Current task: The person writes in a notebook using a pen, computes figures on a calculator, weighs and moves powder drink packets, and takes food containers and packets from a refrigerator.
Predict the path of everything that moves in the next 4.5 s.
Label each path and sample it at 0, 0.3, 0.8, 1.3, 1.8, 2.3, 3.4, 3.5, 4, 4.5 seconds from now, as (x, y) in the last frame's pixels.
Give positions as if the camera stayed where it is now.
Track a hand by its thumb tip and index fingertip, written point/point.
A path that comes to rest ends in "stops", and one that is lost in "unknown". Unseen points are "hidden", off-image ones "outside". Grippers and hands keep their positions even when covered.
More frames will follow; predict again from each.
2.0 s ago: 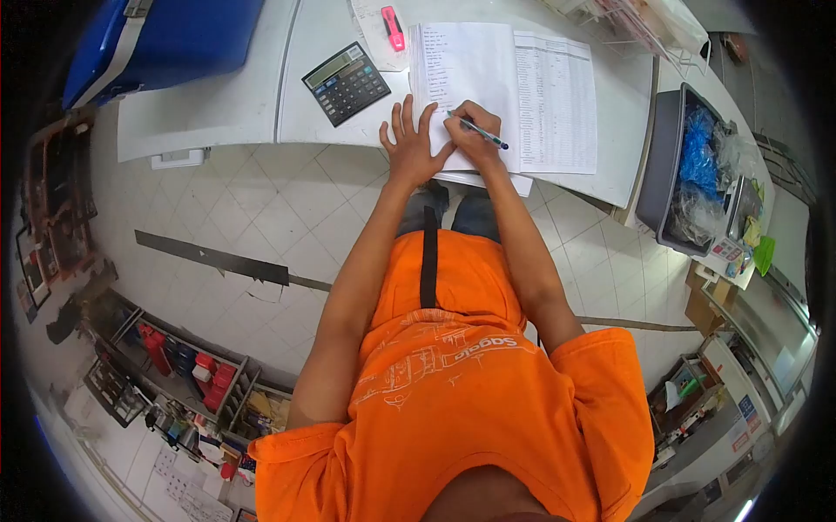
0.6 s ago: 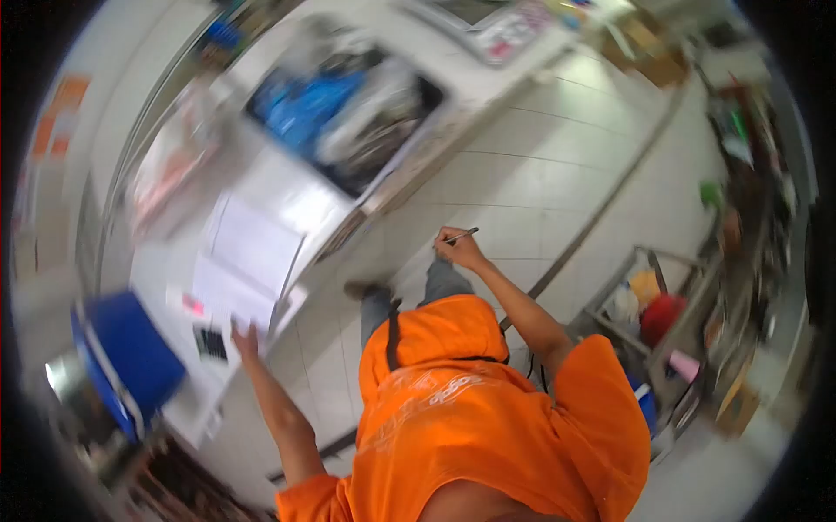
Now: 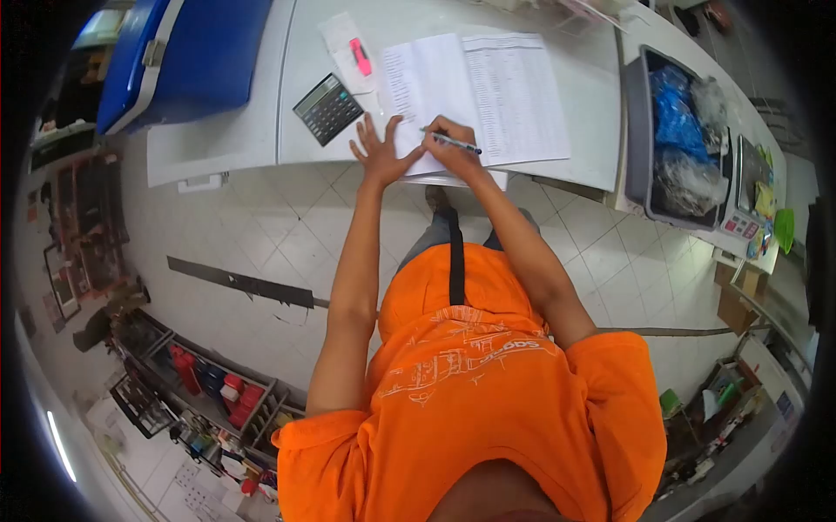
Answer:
ballpoint pen: (453, 142) (439, 134) (437, 134) (460, 131) (595, 291) (629, 341) hidden hidden (798, 233) (795, 232)
small folded yellow packet: hidden hidden hidden hidden (765, 202) (765, 202) (763, 199) (764, 198) (758, 189) (768, 228)
right hand: (428, 135)/(432, 135) (415, 125)/(420, 123) (415, 123)/(418, 122) (425, 122)/(430, 125) (588, 296)/(585, 297) (625, 342)/(619, 340) (762, 253)/(765, 242) (771, 252)/(770, 244) (794, 239)/(795, 234) (792, 236)/(791, 232)

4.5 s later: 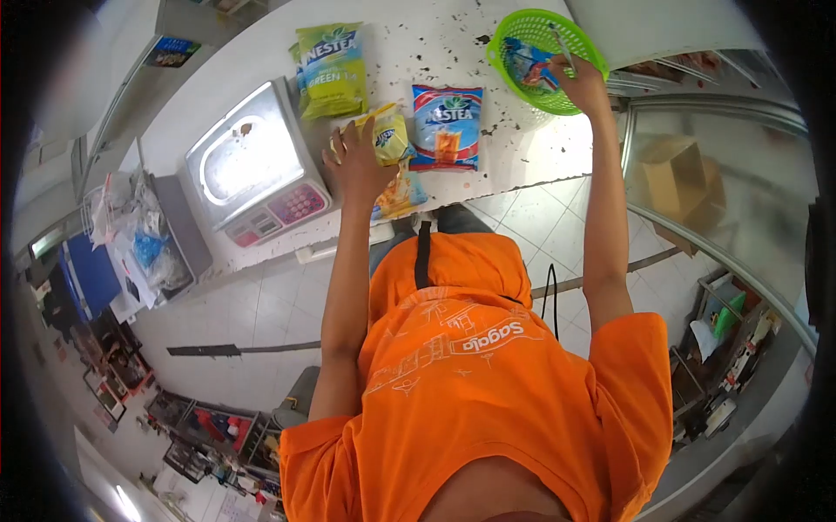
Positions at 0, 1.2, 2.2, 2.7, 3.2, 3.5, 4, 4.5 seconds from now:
ballpoint pen: (564, 48) hidden (321, 234) (255, 276) (303, 282) (316, 288) (309, 252) (327, 301)
small folded yellow packet: (385, 137) (371, 146) stops
small crumpled blue packet: (532, 64) (323, 112) (240, 165) stops
left hand: (398, 161)/(376, 119) (321, 210)/(320, 202) (292, 326)/(297, 320) (314, 339)/(318, 335) (271, 341)/(275, 339) (246, 327)/(248, 323) (196, 308)/(197, 305) (138, 294)/(136, 301)
right hand: (553, 67)/(556, 59) (309, 157)/(320, 133) (315, 243)/(324, 253) (263, 283)/(268, 283) (302, 292)/(305, 291) (316, 295)/(316, 294) (306, 257)/(315, 259) (322, 308)/(337, 315)

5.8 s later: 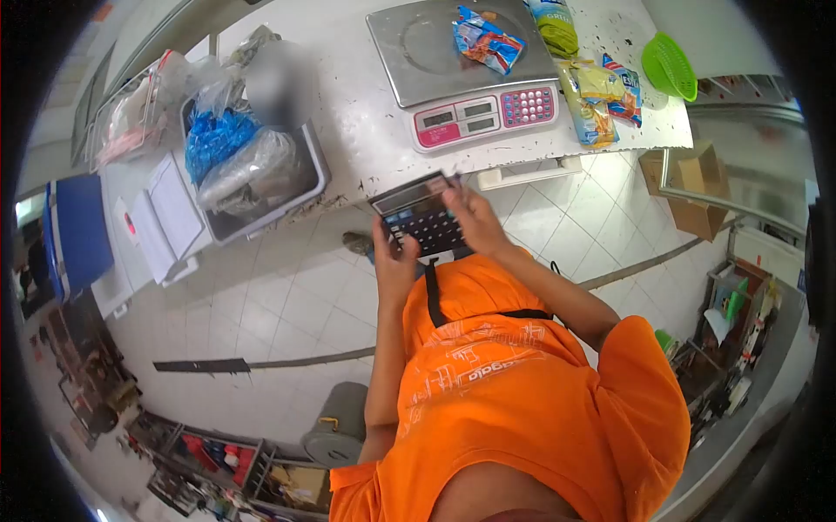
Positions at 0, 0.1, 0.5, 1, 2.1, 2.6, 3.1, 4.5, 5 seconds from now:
ballpoint pen: (460, 189) (491, 176) (540, 261) (526, 283) (521, 283) (541, 267) (542, 271) (531, 259) (540, 257)
black calculator: (421, 218) (439, 218) (445, 204) (458, 202) (456, 210) (450, 211) (456, 205) (477, 194) (460, 193)
left hand: (415, 239)/(383, 209) (399, 227)/(417, 205) (420, 231)/(453, 207) (444, 236)/(470, 213) (428, 243)/(458, 221) (424, 244)/(448, 218) (454, 223)/(474, 201) (451, 212)/(477, 196) (424, 216)/(449, 195)
right hand: (443, 199)/(433, 191) (475, 183)/(455, 186) (519, 238)/(514, 218) (513, 263)/(508, 245) (507, 267)/(500, 244) (525, 258)/(523, 230) (544, 256)/(539, 237) (532, 250)/(518, 224) (530, 245)/(523, 220)

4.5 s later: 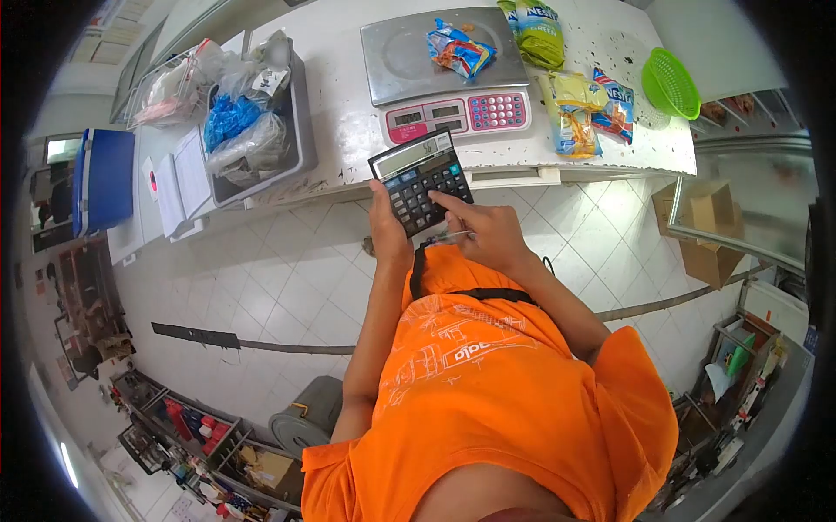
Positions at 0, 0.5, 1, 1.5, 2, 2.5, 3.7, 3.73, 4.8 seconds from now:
ballpoint pen: (448, 236) (462, 238) (401, 238) (240, 255) (187, 245) (158, 219) stops
black calculator: (422, 181) (405, 178) (330, 197) (229, 261) (201, 191) (192, 175) stops
left hand: (371, 182)/(406, 175) (351, 185)/(382, 173) (274, 222)/(300, 201) (204, 283)/(215, 267) (177, 208)/(186, 201) (163, 230)/(162, 226) (167, 219)/(159, 202) stops
right hand: (452, 229)/(435, 199) (454, 226)/(444, 199) (387, 217)/(373, 202) (226, 258)/(235, 259) (177, 242)/(185, 244) (152, 218)/(156, 218) (159, 217)/(160, 216) stops

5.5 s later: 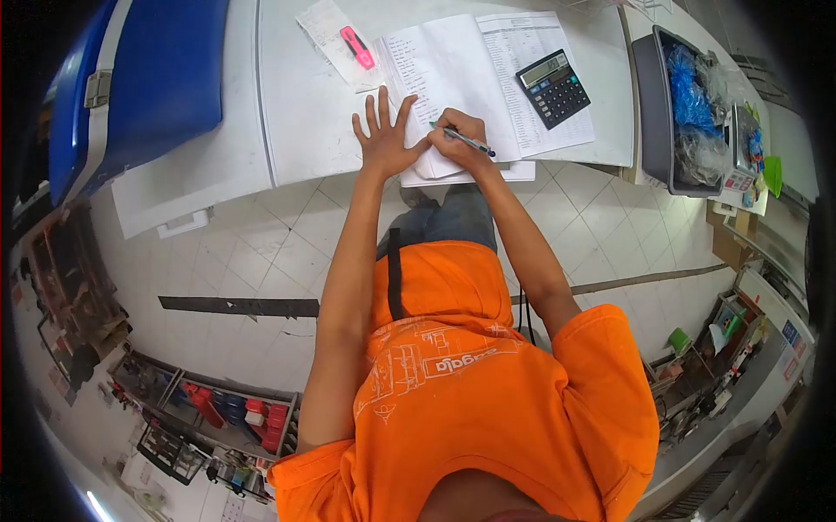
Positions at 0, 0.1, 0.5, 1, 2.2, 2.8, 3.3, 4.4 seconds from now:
ballpoint pen: (464, 138) (463, 139) (464, 138) (466, 138) (618, 283) hidden hidden hidden
small crumpled blue packet: (755, 149) (755, 149) (755, 149) (755, 149) (755, 149) (755, 149) (757, 153) (780, 179)
right hand: (437, 130)/(445, 129) (436, 130)/(445, 129) (437, 129)/(444, 128) (441, 126)/(446, 128) (616, 287)/(610, 286) (760, 204)/(766, 203) (767, 188)/(770, 182) (771, 189)/(768, 190)

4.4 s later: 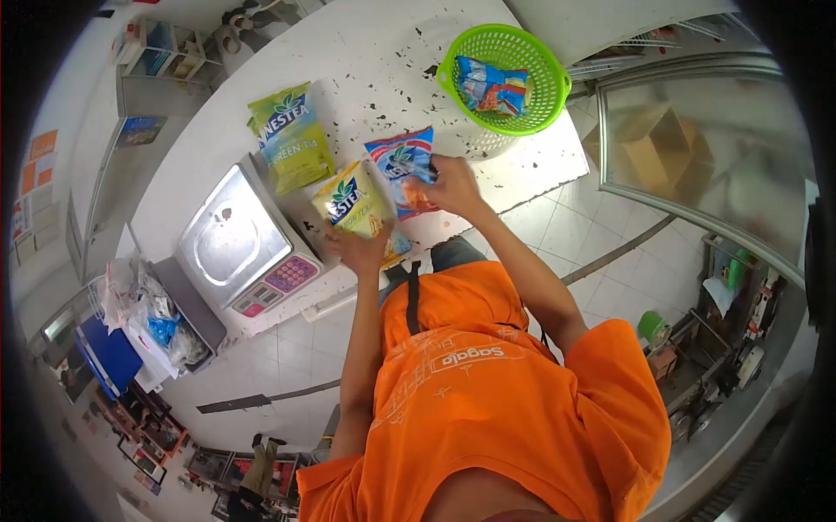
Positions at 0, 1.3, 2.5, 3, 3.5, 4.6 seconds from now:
large yellow Nestea packet: (359, 213) (445, 62) (445, 62) hidden hidden hidden
blue and red Nestea packet: (405, 170) (543, 76) hidden hidden hidden hidden
Nestea green tea packet: (293, 137) (291, 138) (520, 94) (448, 95) (445, 126) (217, 392)
Nestea green tea packet: (263, 141) (266, 157) (482, 69) (528, 89) (509, 101) (230, 383)
green plastic basket: (504, 80) (508, 83) (469, 108) (477, 102) (492, 104) (269, 313)
left hand: (383, 223)/(325, 220) (310, 112)/(269, 121) (523, 92)/(456, 52) (430, 65)/(418, 74) (416, 91)/(408, 109) (202, 386)/(207, 364)
right hand: (417, 177)/(439, 171) (544, 84)/(565, 79) (550, 93)/(547, 87) (539, 72)/(548, 70) (532, 77)/(527, 78) (248, 308)/(256, 288)

